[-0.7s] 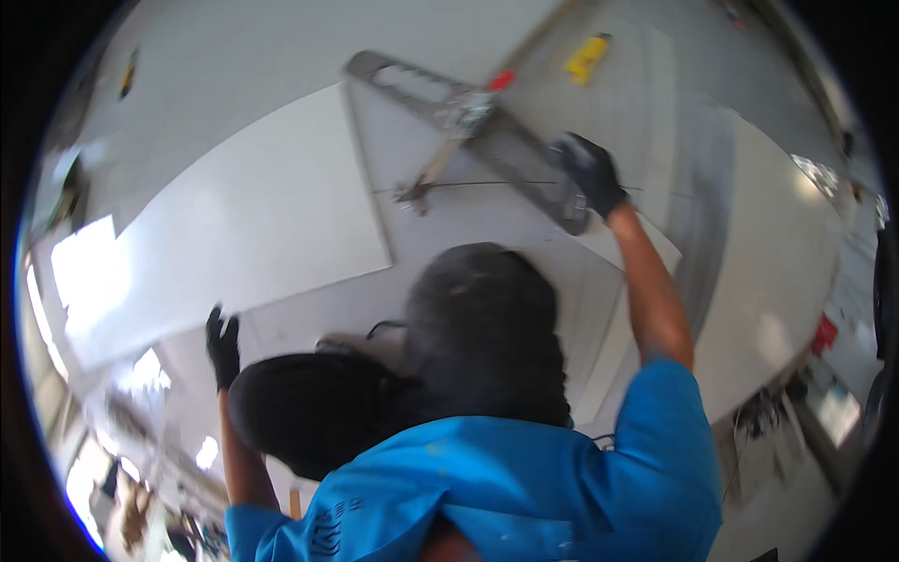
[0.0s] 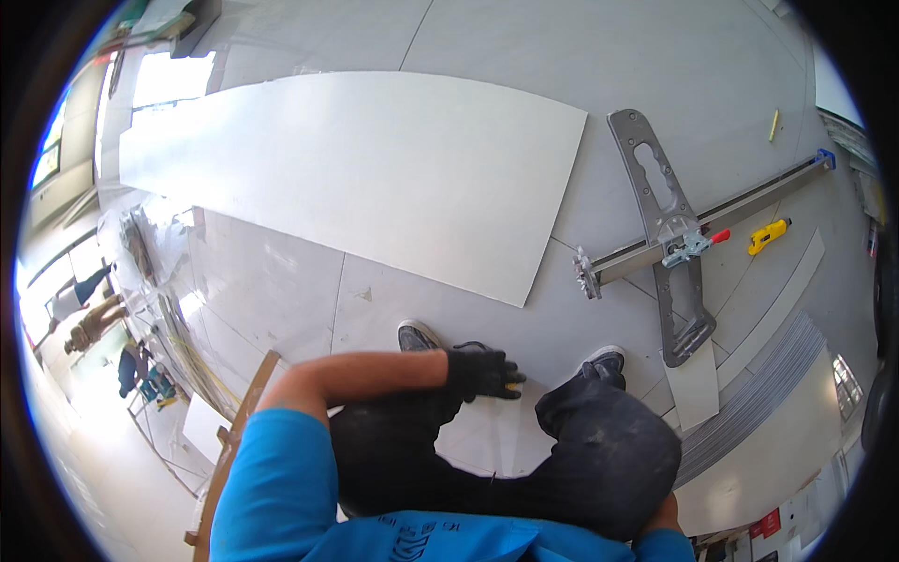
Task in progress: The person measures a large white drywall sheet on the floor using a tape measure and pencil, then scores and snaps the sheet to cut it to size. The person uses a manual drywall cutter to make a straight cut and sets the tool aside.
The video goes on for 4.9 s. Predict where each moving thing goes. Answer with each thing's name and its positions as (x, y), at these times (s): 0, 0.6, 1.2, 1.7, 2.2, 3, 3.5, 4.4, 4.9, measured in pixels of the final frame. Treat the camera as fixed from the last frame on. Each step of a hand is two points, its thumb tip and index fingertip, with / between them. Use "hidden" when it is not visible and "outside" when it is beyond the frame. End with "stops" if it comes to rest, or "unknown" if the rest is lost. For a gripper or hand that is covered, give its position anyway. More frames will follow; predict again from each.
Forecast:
yellow tape measure: (514, 386) (493, 501) outside outside outside outside outside outside outside
left hand: (474, 395)/(519, 395) (504, 379)/(513, 372) outside outside outside outside outside outside outside
right hand: (589, 366)/(595, 371) (583, 363)/(589, 373) outside outside outside outside outside outside outside

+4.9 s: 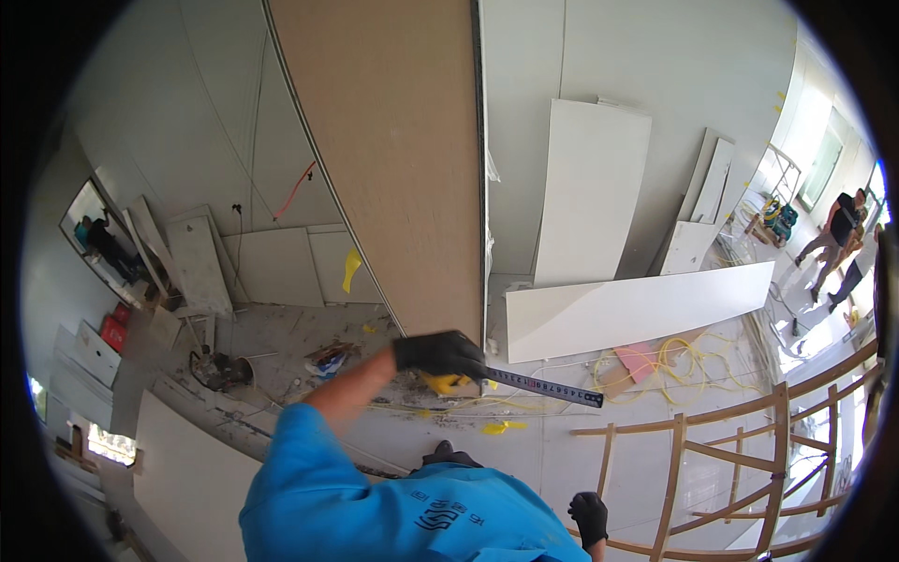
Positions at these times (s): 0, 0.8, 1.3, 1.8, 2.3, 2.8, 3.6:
yellow tape measure: (447, 381) (569, 493) outside outside outside outside outside
left hand: (470, 376)/(479, 377) (584, 502)/(571, 504) outside outside outside outside outside
right hand: (577, 497)/(575, 501) outside unknown

